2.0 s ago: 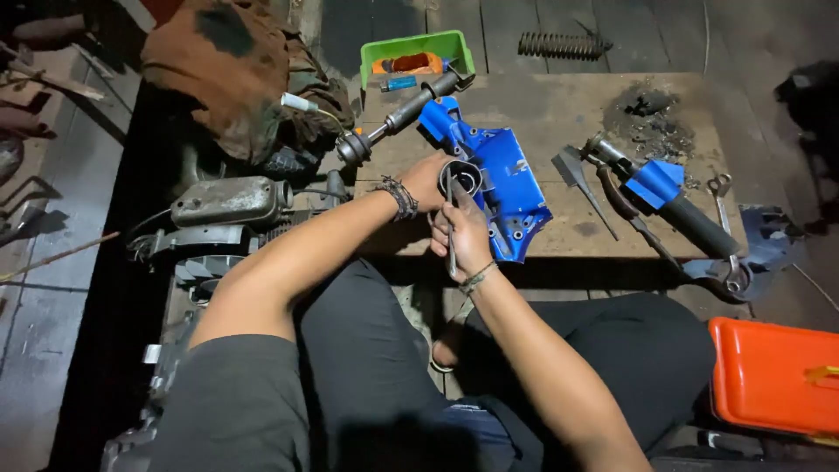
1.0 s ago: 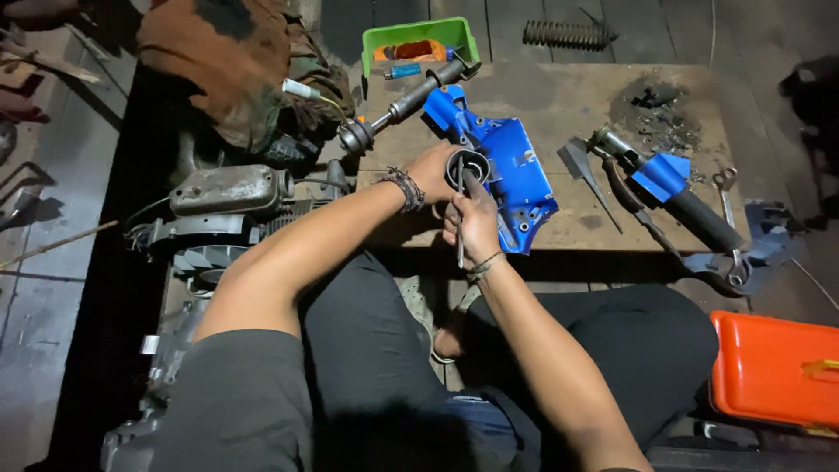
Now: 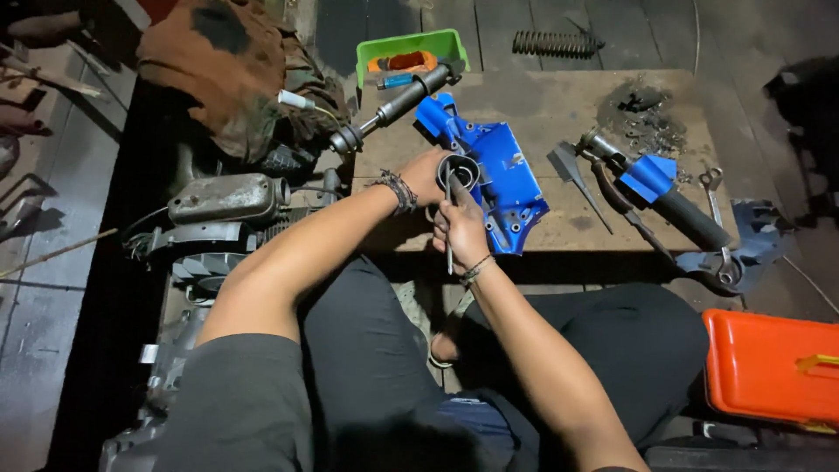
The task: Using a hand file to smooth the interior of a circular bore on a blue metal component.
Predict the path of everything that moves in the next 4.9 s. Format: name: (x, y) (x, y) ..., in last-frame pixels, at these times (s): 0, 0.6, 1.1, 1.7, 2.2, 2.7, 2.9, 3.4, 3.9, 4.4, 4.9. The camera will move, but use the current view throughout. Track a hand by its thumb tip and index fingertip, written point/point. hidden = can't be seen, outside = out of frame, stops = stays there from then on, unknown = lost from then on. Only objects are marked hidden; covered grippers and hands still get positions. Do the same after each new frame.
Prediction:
thin metal hand file: (448, 220) (447, 224) (450, 219) (463, 216) (509, 204) (475, 218) (470, 217) (469, 218) (469, 217) (469, 216) (464, 221)
blue metal casing with circular bore: (486, 170) (486, 169) (486, 170) (484, 171) (473, 152) (477, 154) (472, 154) (468, 155) (470, 155) (472, 154) (530, 187)
left hand: (457, 200)/(460, 156) (458, 197)/(459, 155) (458, 201)/(458, 156) (459, 204)/(458, 154) (465, 199)/(451, 151) (451, 199)/(448, 142) (451, 197)/(447, 146) (450, 197)/(448, 146) (450, 195)/(448, 147) (451, 193)/(451, 142) (425, 179)/(412, 162)
right hand: (443, 200)/(451, 175) (440, 202)/(448, 176) (448, 202)/(458, 175) (457, 199)/(462, 173) (507, 185)/(514, 163) (465, 200)/(463, 175) (459, 200)/(456, 174) (460, 204)/(458, 177) (460, 204)/(459, 177) (458, 198)/(454, 175) (452, 204)/(453, 178)

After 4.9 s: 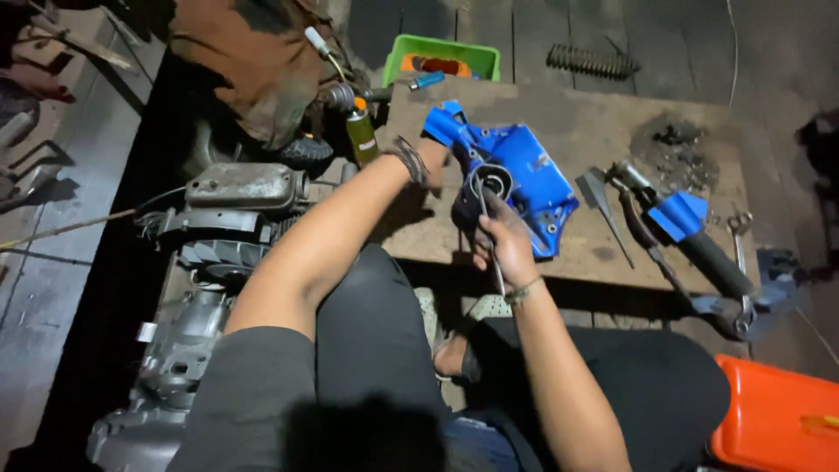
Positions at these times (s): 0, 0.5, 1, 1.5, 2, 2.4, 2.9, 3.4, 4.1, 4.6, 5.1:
thin metal hand file: (490, 236) (519, 187) (552, 180) (559, 177) (578, 189) (617, 182) (656, 180) (674, 191) (671, 179) (644, 159) (496, 202)
blue metal casing with circular bore: (509, 176) (509, 176) (509, 176) (509, 176) (509, 176) (509, 176) (509, 176) (509, 176) (509, 176) (509, 176) (495, 141)
grey metal shock absorber strut: (364, 96) (364, 96) (444, 117) (451, 109) (481, 90) (532, 84) (632, 90) (616, 103) (588, 136) (571, 139) (571, 139)
left hand: (452, 187)/(439, 168) (429, 145)/(431, 123) (444, 133)/(444, 127) (451, 122)/(440, 122) (467, 108)/(454, 108) (499, 106)/(493, 103) (583, 137)/(577, 141) (589, 162)/(580, 159) (586, 181)/(574, 179) (540, 184)/(553, 169) (466, 189)/(478, 131)
right hand: (481, 217)/(483, 190) (508, 180)/(534, 142) (548, 167)/(561, 141) (552, 171)/(565, 143) (570, 182)/(585, 154) (610, 172)/(606, 167) (647, 172)/(654, 156) (669, 178)/(679, 168) (658, 171)/(669, 155) (647, 152)/(651, 130) (491, 190)/(499, 158)

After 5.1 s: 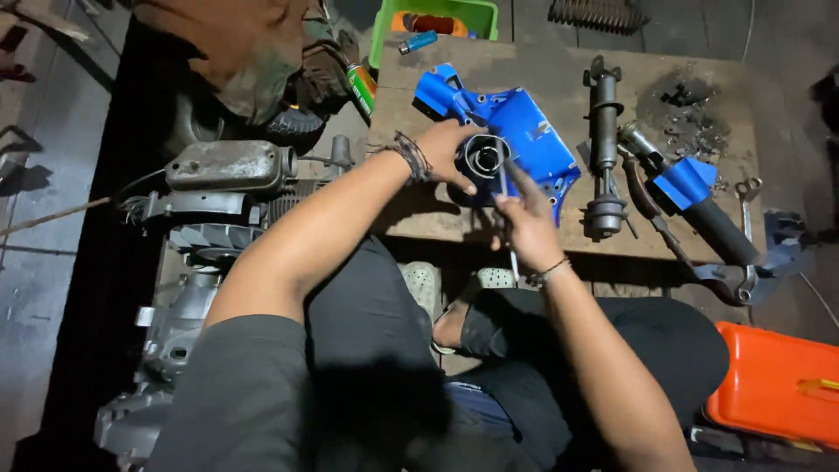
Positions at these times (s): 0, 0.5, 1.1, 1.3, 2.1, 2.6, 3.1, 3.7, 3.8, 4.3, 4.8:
thin metal hand file: (507, 212) (486, 207) (484, 216) (477, 208) (463, 207) (459, 208) (467, 211) (483, 204) (480, 202) (486, 207) (485, 211)
left hand: (472, 193)/(484, 127) (478, 190)/(500, 132) (473, 186)/(503, 123) (480, 189)/(502, 126) (482, 179)/(498, 134) (476, 171)/(489, 137) (479, 173)/(487, 135) (474, 186)/(482, 136) stops
right hand: (502, 199)/(510, 162) (482, 193)/(487, 170) (472, 210)/(482, 170) (473, 197)/(480, 170) (466, 180)/(476, 167) (459, 181)/(469, 163) (469, 179)/(470, 167) (477, 178)/(477, 165) (477, 177)/(478, 163) (475, 180)/(475, 163) (476, 181)/(473, 167)

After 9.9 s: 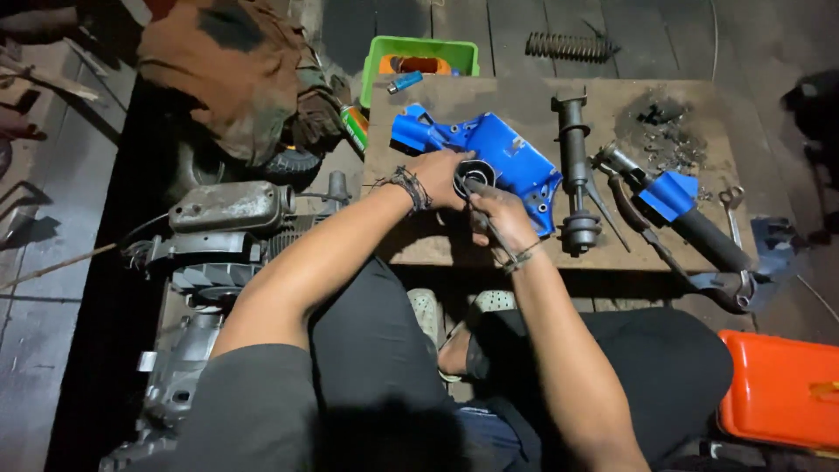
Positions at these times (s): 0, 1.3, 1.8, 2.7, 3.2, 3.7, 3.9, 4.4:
thin metal hand file: (488, 226) (485, 232) (484, 234) (484, 231) (481, 230) (476, 227) (473, 218) (504, 235)
right hand: (474, 197)/(470, 187) (469, 205)/(464, 191) (465, 207)/(462, 196) (469, 201)/(466, 187) (469, 201)/(464, 189) (467, 193)/(458, 188) (469, 189)/(461, 184) (490, 211)/(495, 185)

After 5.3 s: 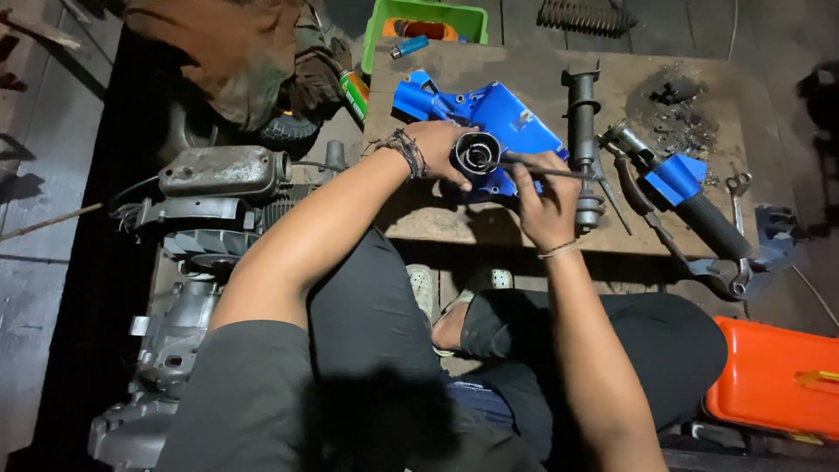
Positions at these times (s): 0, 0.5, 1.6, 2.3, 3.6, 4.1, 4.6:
thin metal hand file: (544, 170) (524, 161) (525, 156) (517, 158) (523, 163) (529, 155) (523, 154)
right hand: (514, 163)/(506, 157) (495, 149)/(491, 148) (501, 147)/(497, 147) (492, 149)/(489, 148) (493, 155)/(488, 153) (496, 152)/(487, 151) (498, 147)/(493, 146)

